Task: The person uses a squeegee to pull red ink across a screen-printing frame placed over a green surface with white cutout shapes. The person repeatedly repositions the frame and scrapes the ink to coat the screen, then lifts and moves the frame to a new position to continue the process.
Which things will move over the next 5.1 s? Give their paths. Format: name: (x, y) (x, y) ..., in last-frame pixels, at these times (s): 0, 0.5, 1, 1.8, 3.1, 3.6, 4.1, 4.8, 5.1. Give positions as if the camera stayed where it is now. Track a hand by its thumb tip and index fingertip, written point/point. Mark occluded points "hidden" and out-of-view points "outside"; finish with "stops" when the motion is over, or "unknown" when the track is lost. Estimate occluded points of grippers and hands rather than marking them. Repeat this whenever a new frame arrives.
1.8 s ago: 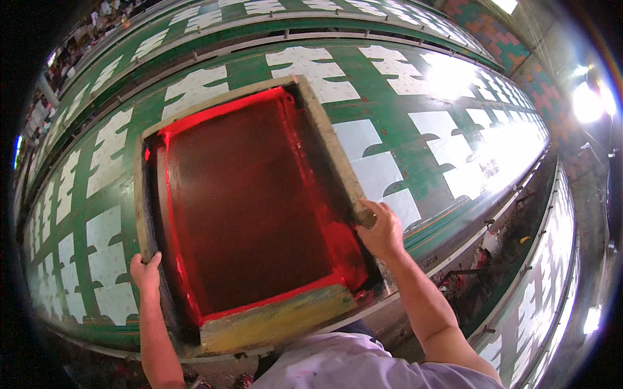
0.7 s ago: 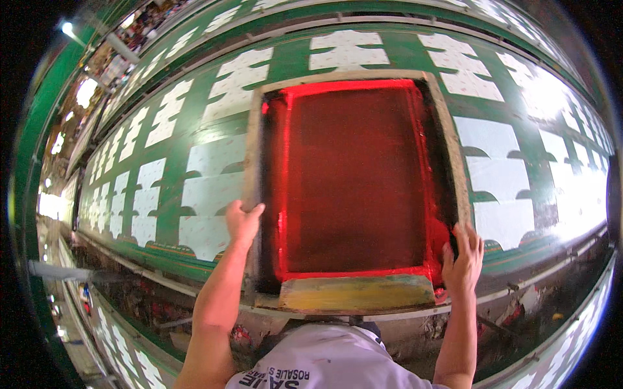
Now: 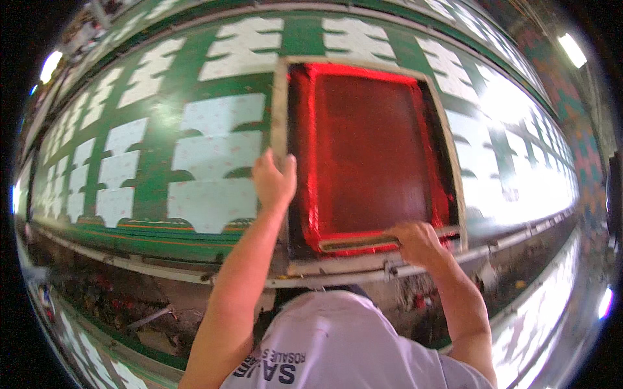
wooden screen-printing frame with red mesh: (370, 156) (369, 152) (365, 150) (364, 148) (369, 150) (375, 151) (375, 151) (445, 148) (467, 154)
wooden squeegee: (387, 239) (385, 236) (370, 117) (367, 83) (386, 248) (375, 250) (382, 255) (454, 238) (477, 237)
left hand: (292, 157)/(269, 149) (290, 158)/(268, 150) (281, 165)/(264, 158) (276, 167)/(261, 162) (277, 158)/(256, 163) (268, 160)/(248, 167) (265, 170)/(246, 170) (360, 158)/(344, 160) (403, 167)/(391, 168)
right hand: (399, 244)/(386, 233) (394, 246)/(381, 227) (377, 123)/(363, 111) (373, 85)/(367, 83) (386, 267)/(385, 243) (444, 205)/(453, 186) (450, 200)/(457, 179) (493, 195)/(499, 178) (505, 198)/(509, 183)

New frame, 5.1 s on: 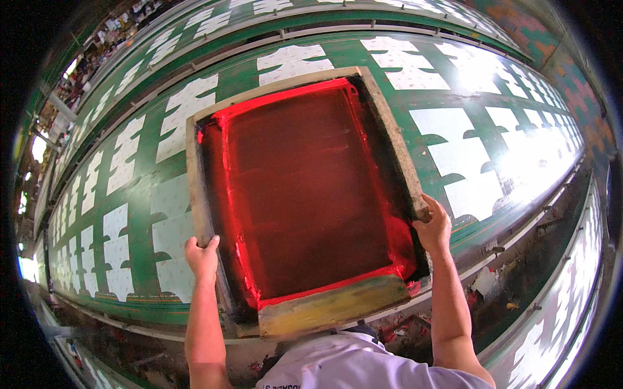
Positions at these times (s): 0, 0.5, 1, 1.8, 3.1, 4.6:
wooden screen-printing frame with red mesh: (302, 191) (320, 188) (319, 190) (308, 191) (314, 193) (321, 189)
wooden squeegee: (334, 306) (351, 300) (350, 290) (343, 276) (303, 118) (352, 298)
left hand: (216, 237)/(204, 243) (232, 235)/(218, 239) (245, 246)/(224, 239) (249, 254)/(228, 245) (244, 267)/(222, 257) (235, 250)/(218, 255)
right hand: (416, 225)/(423, 197) (429, 224)/(433, 199) (375, 297)/(359, 289) (357, 285)/(335, 271) (308, 119)/(306, 115) (404, 270)/(403, 250)

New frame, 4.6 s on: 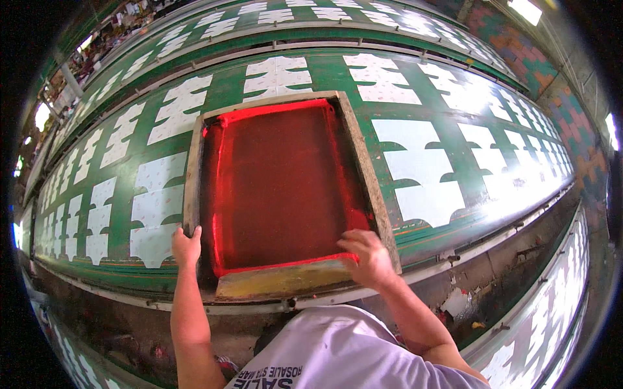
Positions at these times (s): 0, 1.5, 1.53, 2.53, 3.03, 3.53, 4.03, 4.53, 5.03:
wooden screen-printing frame with red mesh: (282, 185) (365, 165) (369, 164) (402, 169) (413, 171) (417, 172) (414, 171) (404, 164) (404, 166)
wooden squeegee: (287, 279) (395, 260) (401, 259) (439, 247) (443, 232) (444, 242) (419, 162) (395, 104) (403, 109)
left hand: (199, 227)/(185, 231) (268, 229)/(254, 231) (274, 227)/(259, 229) (343, 216)/(324, 215) (354, 204)/(336, 204) (360, 197)/(337, 191) (357, 205)/(338, 197) (354, 214)/(336, 204) (351, 211)/(335, 203)
right hand: (341, 261)/(341, 241) (445, 197)/(446, 179) (449, 196)/(450, 178) (465, 245)/(461, 231) (449, 236)/(436, 229) (452, 245)/(441, 233) (421, 169)/(410, 158) (397, 106)/(389, 102) (402, 112)/(397, 111)

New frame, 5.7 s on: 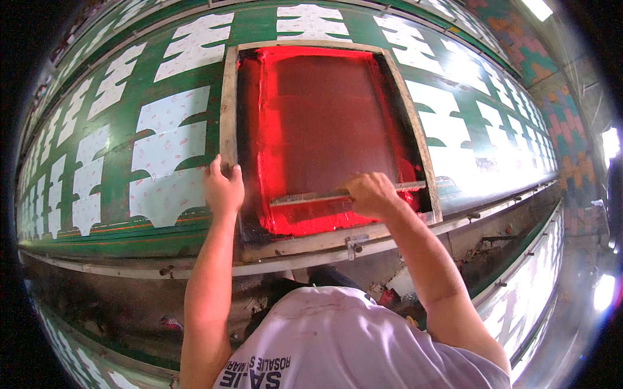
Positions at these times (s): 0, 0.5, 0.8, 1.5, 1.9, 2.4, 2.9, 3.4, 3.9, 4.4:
wooden screen-printing frame with red mesh: (323, 134) (325, 131) (337, 126) (327, 127) (358, 117) (424, 121) (444, 124) (429, 130) (443, 134) (441, 132)
wooden squeegee: (349, 194) (348, 224) (339, 224) (344, 231) (371, 222) (441, 209) (459, 205) (464, 200) (464, 197) (460, 183)
left hand: (236, 166)/(217, 155) (233, 166)/(214, 170) (226, 169)/(207, 174) (227, 181)/(211, 182) (243, 172)/(230, 176) (345, 162)/(334, 164) (380, 161)/(370, 161) (380, 161)/(367, 160) (390, 149)/(375, 139) (389, 152)/(377, 140)
right hand: (356, 198)/(341, 190) (345, 246)/(344, 221) (408, 193)/(412, 177) (418, 171)/(421, 153) (441, 158)/(442, 141) (476, 164)/(478, 151) (486, 166)/(488, 154) (476, 214)/(470, 205) (470, 199)/(461, 193) (462, 188)/(457, 175)

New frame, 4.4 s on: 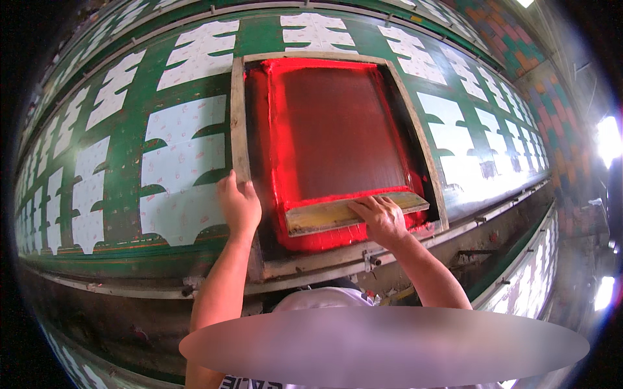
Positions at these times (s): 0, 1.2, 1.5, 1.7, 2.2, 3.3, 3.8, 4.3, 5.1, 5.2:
wooden screen-printing frame with red mesh: (331, 144) (323, 140) (329, 141) (329, 147) (339, 150) (338, 141) (348, 138) (410, 129) (453, 135) (453, 135)
wooden squeegee: (357, 213) (324, 67) (335, 101) (347, 143) (364, 234) (356, 245) (361, 246) (423, 220) (467, 211) (467, 211)
left hand: (248, 182)/(232, 171) (240, 201)/(225, 184) (240, 194)/(226, 180) (241, 189)/(226, 176) (243, 178)/(226, 169) (235, 191)/(217, 191) (233, 193)/(221, 196) (310, 168)/(298, 174) (396, 168)/(389, 170) (395, 169)/(389, 170)
right hand: (364, 219)/(351, 202) (333, 68)/(329, 65) (342, 100)/(335, 99) (355, 144)/(345, 141) (367, 240)/(357, 224) (418, 178)/(424, 157) (430, 172)/(430, 155) (465, 161)/(464, 149) (489, 168)/(488, 157) (489, 168)/(489, 157)

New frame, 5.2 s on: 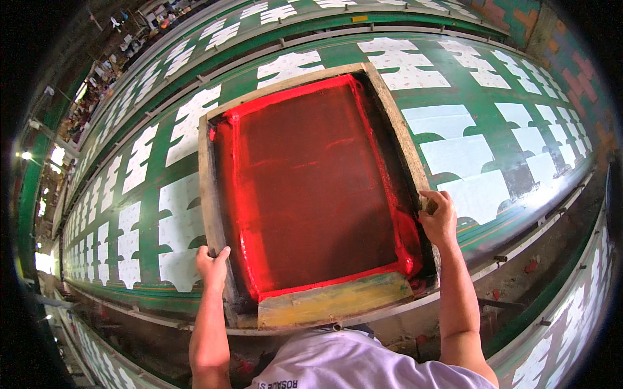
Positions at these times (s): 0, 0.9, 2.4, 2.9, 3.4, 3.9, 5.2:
wooden screen-printing frame with red mesh: (311, 187) (314, 197) (305, 194) (305, 193) (307, 202) (317, 200) (320, 193)
wooden squeegee: (335, 301) (336, 290) (302, 117) (300, 116) (323, 212) (335, 295) (333, 300)
left hand: (227, 249)/(217, 252) (238, 241)/(220, 233) (230, 250)/(218, 242) (229, 249)/(217, 243) (234, 243)/(219, 235) (234, 239)/(218, 230) (231, 249)/(220, 255)
right hand: (423, 215)/(424, 194) (341, 296)/(327, 283) (306, 117)/(298, 115) (307, 115)/(304, 114) (330, 212)/(326, 208) (330, 308)/(327, 284) (423, 220)/(426, 191)

